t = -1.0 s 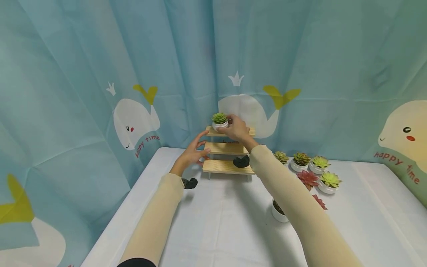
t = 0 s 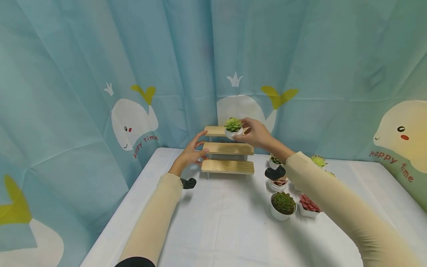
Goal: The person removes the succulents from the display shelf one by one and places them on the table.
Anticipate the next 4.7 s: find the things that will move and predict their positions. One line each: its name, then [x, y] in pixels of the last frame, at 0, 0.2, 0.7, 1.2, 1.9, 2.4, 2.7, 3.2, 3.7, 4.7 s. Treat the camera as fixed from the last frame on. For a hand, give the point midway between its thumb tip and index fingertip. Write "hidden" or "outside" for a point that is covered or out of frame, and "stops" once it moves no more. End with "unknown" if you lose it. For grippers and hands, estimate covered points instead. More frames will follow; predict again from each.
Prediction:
green succulent in white pot: [234, 128] [242, 134] [274, 149] [311, 167] [336, 190] [335, 197] stops
left hand: [208, 140] [208, 140] [208, 140] [208, 139] [208, 139] [208, 139] [208, 139] [208, 139] [208, 139] [207, 131]
right hand: [236, 129] [245, 135] [277, 149] [315, 169] [338, 192] [339, 201] [338, 202] [337, 202] [336, 203] [352, 167]

